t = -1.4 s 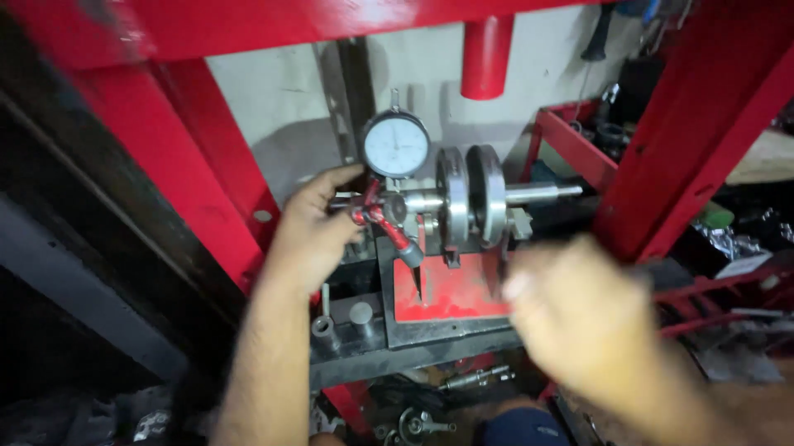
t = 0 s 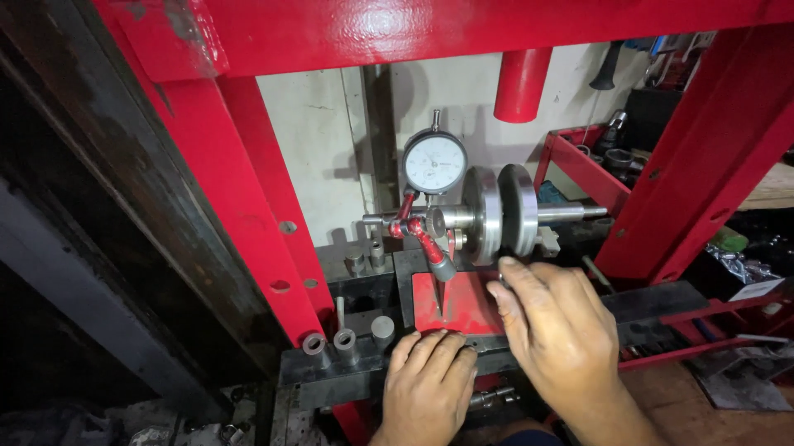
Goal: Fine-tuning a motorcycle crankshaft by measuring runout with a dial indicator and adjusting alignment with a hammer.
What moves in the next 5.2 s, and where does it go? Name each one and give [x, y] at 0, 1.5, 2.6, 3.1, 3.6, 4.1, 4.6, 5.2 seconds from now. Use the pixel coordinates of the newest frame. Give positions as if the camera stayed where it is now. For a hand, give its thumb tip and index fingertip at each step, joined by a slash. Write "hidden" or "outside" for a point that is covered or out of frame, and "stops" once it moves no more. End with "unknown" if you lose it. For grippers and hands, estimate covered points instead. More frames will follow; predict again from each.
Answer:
right hand: [498, 286]/[509, 263] [506, 284]/[520, 261] [540, 308]/[551, 271] [512, 272]/[524, 247] [535, 300]/[553, 285] [538, 312]/[547, 284] [528, 320]/[531, 288] [534, 315]/[550, 294]

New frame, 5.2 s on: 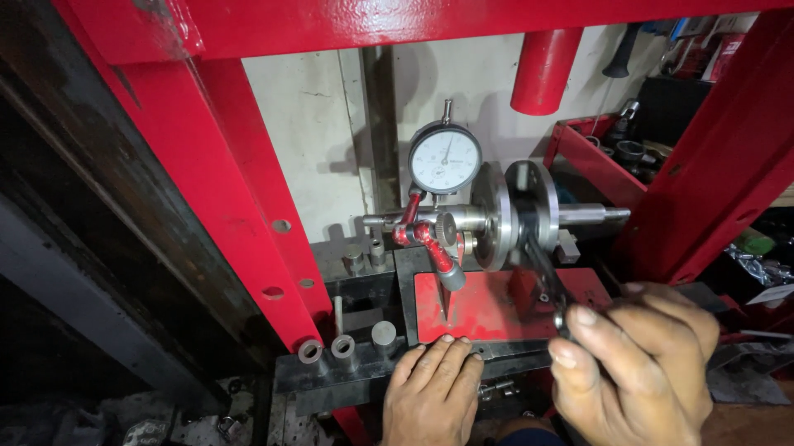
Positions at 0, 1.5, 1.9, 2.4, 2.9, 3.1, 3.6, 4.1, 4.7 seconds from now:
right hand: [561, 339]/[579, 314] [527, 286]/[539, 268] [558, 348]/[578, 325] [552, 322]/[563, 299] [520, 286]/[522, 262] [527, 305]/[527, 280] [548, 327]/[564, 313] [520, 294]/[523, 271] [546, 318]/[564, 308]

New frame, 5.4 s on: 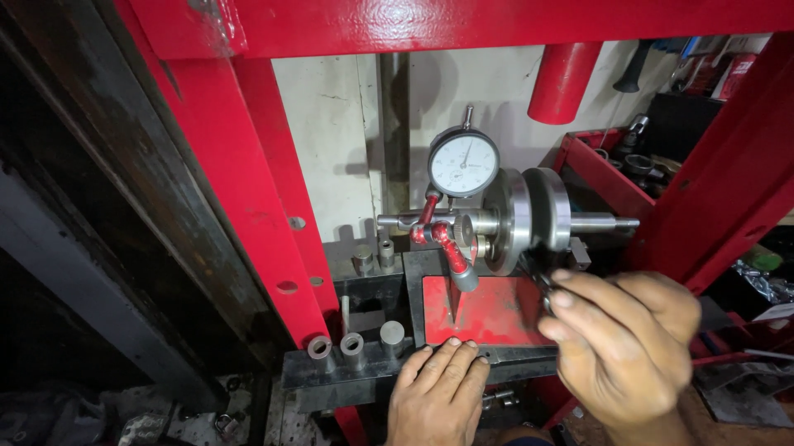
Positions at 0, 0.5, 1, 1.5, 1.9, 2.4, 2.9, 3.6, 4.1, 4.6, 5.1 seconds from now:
steel crankshaft with connecting rod: [526, 223] [525, 222] [527, 225] [528, 224] [528, 225] [534, 226] [543, 226] [534, 227] stops
left hand: [480, 376]/[485, 365] [477, 375]/[484, 363] [482, 379]/[485, 365] [483, 378]/[485, 365] [432, 349]/[437, 327] [457, 191]/[460, 119] [475, 211]/[459, 137] [451, 208]/[471, 134] [438, 210]/[473, 128] [439, 207]/[467, 128] [442, 208]/[466, 125]
right hand: [551, 319]/[559, 303] [556, 300]/[577, 299] [542, 310]/[553, 294] [573, 334]/[595, 326] [535, 294]/[548, 281] [549, 336]/[566, 319] [576, 323]/[596, 313] [540, 307]/[552, 293] [573, 329]/[594, 325] [538, 285]/[550, 268] [531, 293]/[544, 285]

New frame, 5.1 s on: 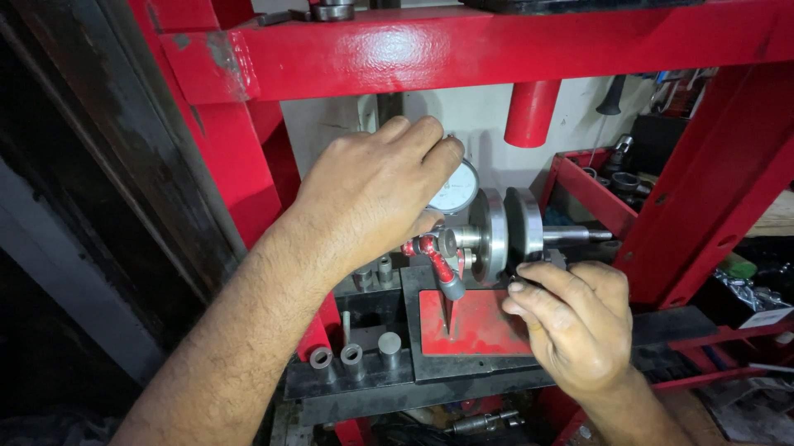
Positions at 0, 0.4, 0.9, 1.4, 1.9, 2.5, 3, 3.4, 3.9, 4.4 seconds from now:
left hand: [428, 221]/[445, 149] [427, 221]/[444, 150] [426, 217]/[443, 154] [421, 214]/[446, 158] [427, 218]/[445, 145] [423, 223]/[445, 148] [422, 222]/[434, 150] [413, 229]/[416, 153] [400, 228]/[396, 156] [369, 296]/[338, 261]
right hand: [508, 295]/[518, 287] [528, 321]/[538, 316] [535, 329]/[550, 324] [506, 295]/[516, 281] [506, 296]/[513, 285] [527, 336]/[544, 327] [523, 312]/[540, 308] [506, 307]/[517, 296] [531, 345]/[548, 340] [508, 310]/[524, 311]

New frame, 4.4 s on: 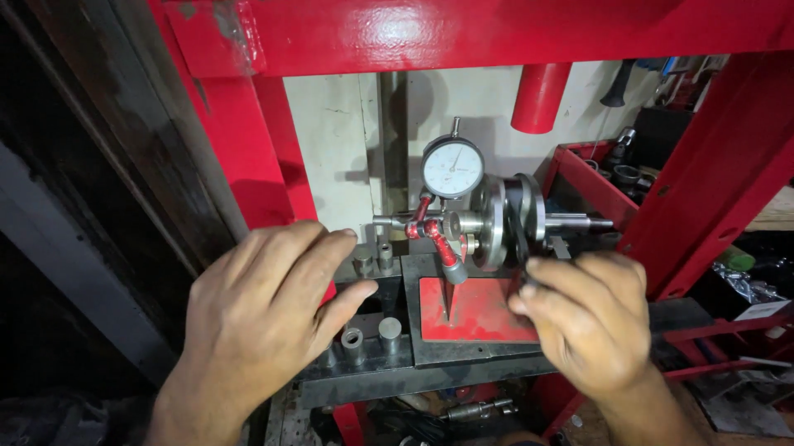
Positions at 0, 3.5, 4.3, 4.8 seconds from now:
right hand: [511, 296]/[527, 296] [510, 289]/[520, 276] [546, 341]/[556, 342] [509, 292]/[519, 288]

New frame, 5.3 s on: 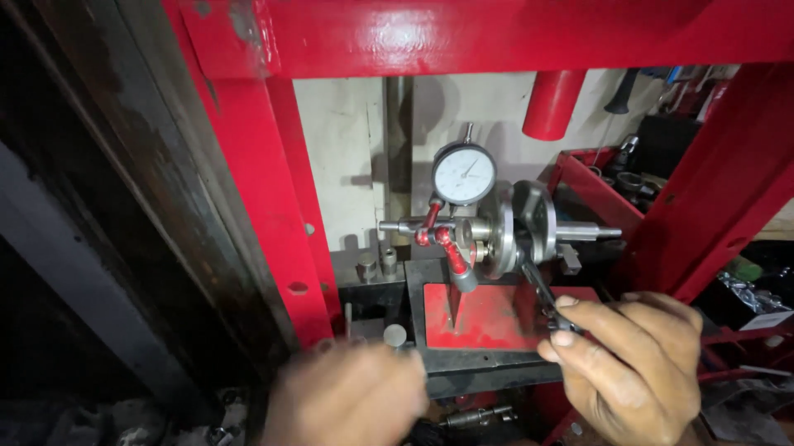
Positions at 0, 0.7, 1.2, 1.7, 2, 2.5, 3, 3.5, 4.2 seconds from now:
left hand: [418, 379]/[419, 381] [424, 201]/[464, 144] [415, 183]/[466, 147] [443, 217]/[463, 156] [428, 305]/[416, 274] [422, 254]/[413, 213] [417, 233]/[422, 208] stops
right hand: [551, 339]/[564, 344] [521, 305]/[530, 300] [546, 351]/[569, 345] [520, 367]/[549, 350] [500, 352]/[524, 331] [501, 328]/[521, 318] [486, 320]/[524, 304] [503, 315]/[537, 305] [516, 310]/[539, 307]

